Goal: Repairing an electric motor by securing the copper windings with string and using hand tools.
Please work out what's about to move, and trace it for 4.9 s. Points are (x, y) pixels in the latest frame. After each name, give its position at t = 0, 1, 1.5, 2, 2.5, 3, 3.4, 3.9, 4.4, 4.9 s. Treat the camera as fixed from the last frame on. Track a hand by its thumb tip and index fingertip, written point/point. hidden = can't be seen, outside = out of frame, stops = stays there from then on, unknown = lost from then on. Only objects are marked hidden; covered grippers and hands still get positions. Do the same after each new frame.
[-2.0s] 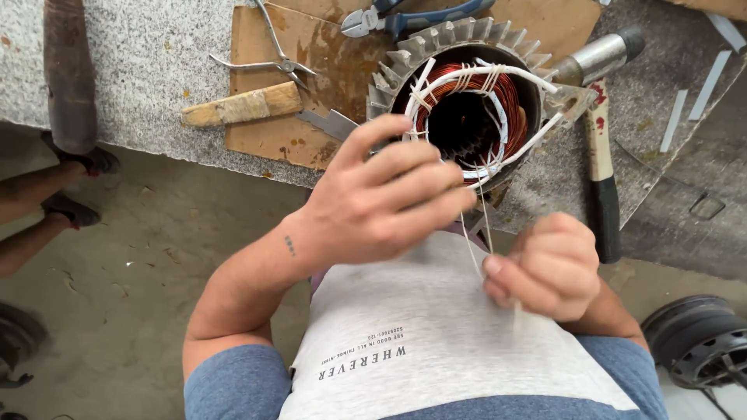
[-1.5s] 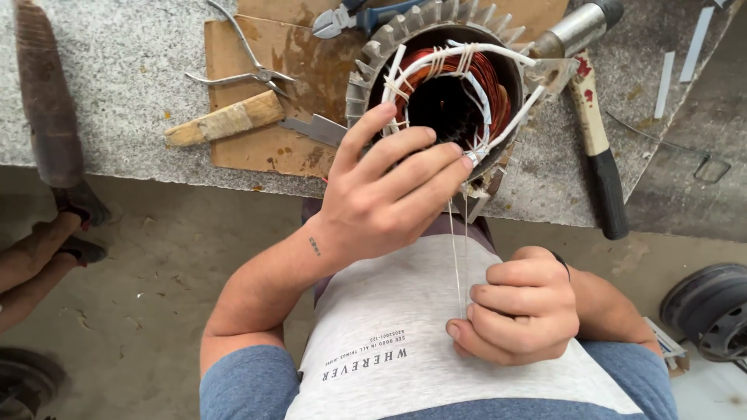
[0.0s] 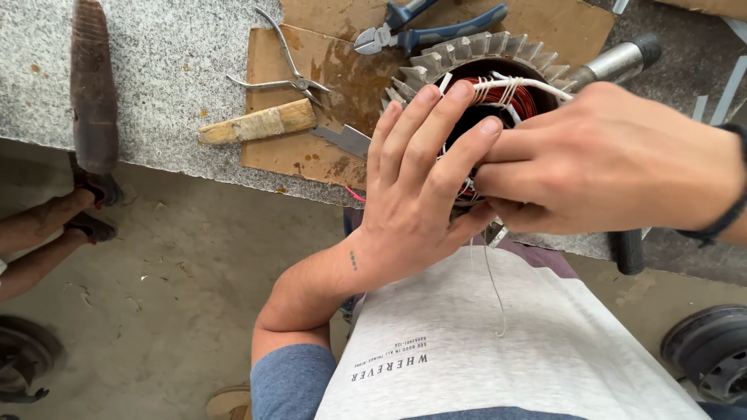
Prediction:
white binding string: (490, 274) (488, 273) (487, 265) (464, 238) (473, 213) (503, 215) (479, 178) (449, 169) (574, 231) (509, 317)
left hand: (499, 193)/(487, 127) (496, 199)/(483, 116) (505, 191)/(473, 113) (499, 184)/(475, 113) (508, 203)/(472, 109) (507, 209)/(470, 113) (506, 201)/(467, 118) (497, 192)/(466, 112) (509, 203)/(465, 117) (480, 185)/(469, 109)
right hand: (491, 193)/(516, 184) (513, 174)/(518, 166) (488, 191)/(511, 176) (487, 191)/(471, 152) (509, 223)/(499, 159) (559, 170)/(560, 169) (507, 149)/(524, 152) (477, 141)/(493, 161) (607, 231)/(564, 200) (525, 349)/(587, 262)

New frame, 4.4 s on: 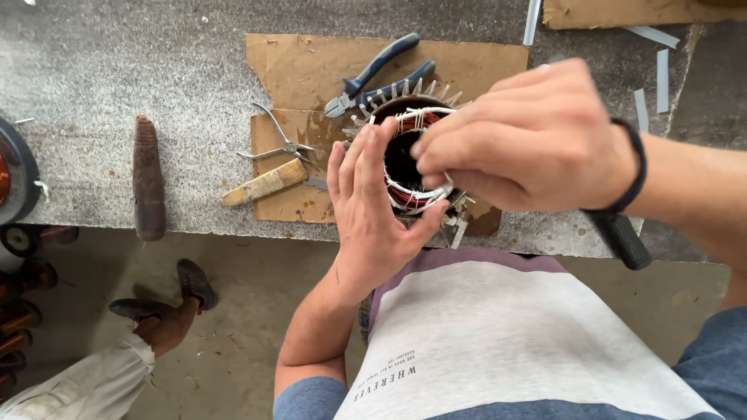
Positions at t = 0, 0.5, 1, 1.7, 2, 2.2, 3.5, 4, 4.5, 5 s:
white binding string: (430, 187) (409, 262) (386, 279) (439, 219) (395, 184) (388, 176) (374, 170) (366, 170) (348, 179) (438, 281)
left hand: (444, 197)/(380, 136) (413, 186)/(385, 130) (390, 220)/(416, 206) (433, 191)/(395, 202) (421, 175)/(390, 203) (415, 158)/(389, 191) (423, 155)/(391, 178) (418, 160)/(382, 185) (396, 157)/(357, 188) (477, 274)/(431, 275)
right hand: (439, 179)/(426, 169) (420, 282)/(464, 214) (360, 293)/(405, 236) (441, 209)/(371, 69) (427, 174)/(361, 76) (417, 165)/(365, 82) (413, 160)/(349, 74) (408, 141)/(367, 95) (398, 172)/(384, 53) (440, 247)/(432, 216)

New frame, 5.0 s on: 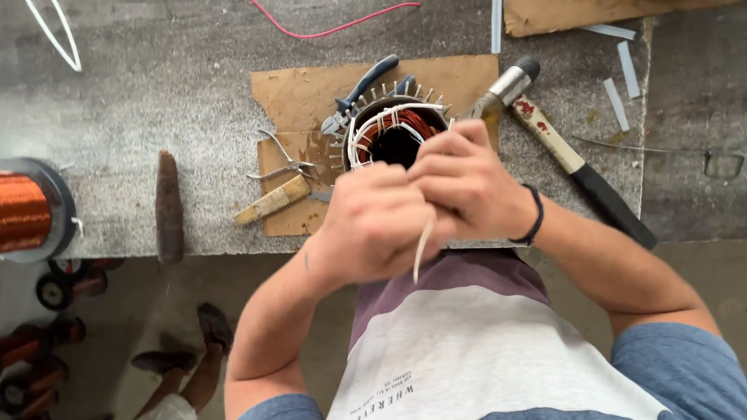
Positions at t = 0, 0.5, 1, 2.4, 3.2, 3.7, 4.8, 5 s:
white binding string: (421, 245) (415, 259) (428, 291) (397, 268) (395, 258) (367, 271) (355, 284) (355, 285)
flat pale wooden stick: (272, 201) (272, 201) (272, 201) (272, 201) (260, 202) (369, 98) (443, 185) (428, 195)
left hand: (447, 221)/(413, 237) (370, 231)/(389, 211) (407, 230)/(420, 218) (414, 220)/(406, 197) (407, 223)/(402, 203) (397, 227)/(393, 219) (372, 229)/(396, 216) (372, 231)/(397, 219)
right hand: (420, 214)/(416, 196) (428, 259)/(420, 258) (431, 284)/(426, 286) (414, 360)/(415, 323) (291, 196)/(274, 179) (414, 101)/(366, 72) (457, 174)/(515, 183) (471, 159)/(497, 195)

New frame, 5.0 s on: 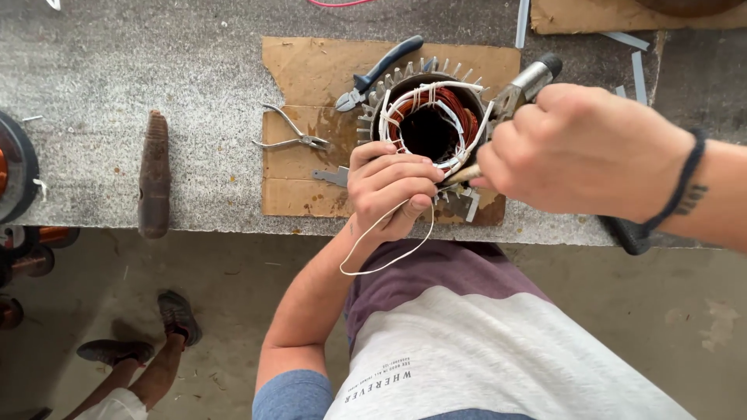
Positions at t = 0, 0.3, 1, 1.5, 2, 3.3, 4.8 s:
white binding string: (392, 259) (393, 258) (393, 258) (394, 255) (391, 248) (412, 191) (404, 209)
flat pale wooden stick: (469, 173) (461, 175) (448, 177) (454, 172) (549, 144) hidden hidden
left hand: (423, 201)/(435, 195) (423, 199)/(434, 195) (424, 196)/(434, 194) (428, 196)/(432, 196) (427, 195)/(431, 194) (467, 166)/(434, 179) (460, 201)/(432, 201)
right hand: (516, 139)/(539, 177) (524, 150)/(538, 201) (512, 158)/(521, 204) (462, 175)/(530, 182) (552, 157)/(560, 162) (448, 158)/(444, 156) (443, 177)/(432, 179)

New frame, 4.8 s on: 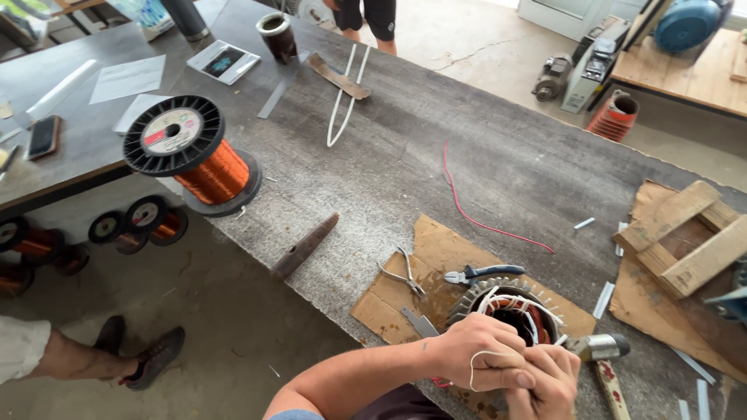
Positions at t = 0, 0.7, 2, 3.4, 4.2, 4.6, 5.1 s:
white binding string: (476, 367) (495, 377) (481, 398) (495, 384) (507, 367) stops
left hand: (529, 378)/(502, 373) (469, 378)/(486, 371) (508, 364)/(497, 349) (521, 339)/(511, 341) (512, 318)/(531, 294) (528, 347)/(520, 334) (527, 344)/(517, 320)
right hand: (513, 364)/(502, 362) (537, 361)/(523, 374) (505, 397)/(495, 394) (504, 402)/(495, 397) stops

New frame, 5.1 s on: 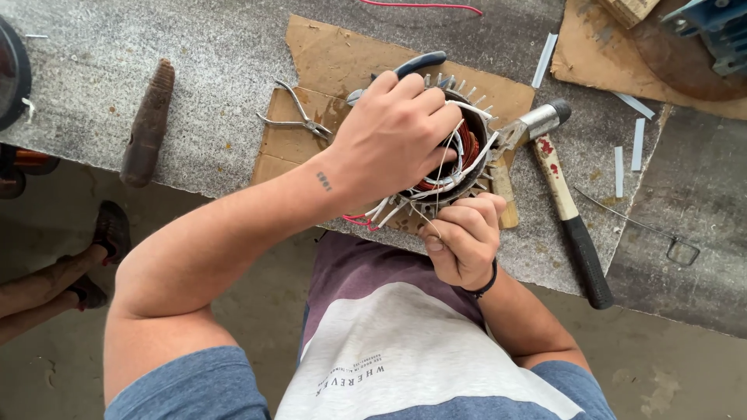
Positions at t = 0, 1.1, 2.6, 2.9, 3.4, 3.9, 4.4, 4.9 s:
white binding string: (432, 192) (435, 187) (410, 203) (411, 226) (414, 214) (405, 226) (408, 229) (414, 218)
left hand: (453, 155)/(435, 132) (439, 140)/(419, 143) (434, 196)/(458, 190) (426, 210)/(455, 209) (426, 319)/(430, 312) (390, 318)/(396, 308) (404, 315)/(411, 303) (409, 313)/(425, 315)
right hand: (433, 236)/(425, 230) (432, 237)/(424, 230) (412, 226)/(417, 224) (427, 209)/(431, 215) (426, 211)/(426, 200) (451, 175)/(452, 181) (432, 171)/(436, 177) (426, 200)/(420, 196)

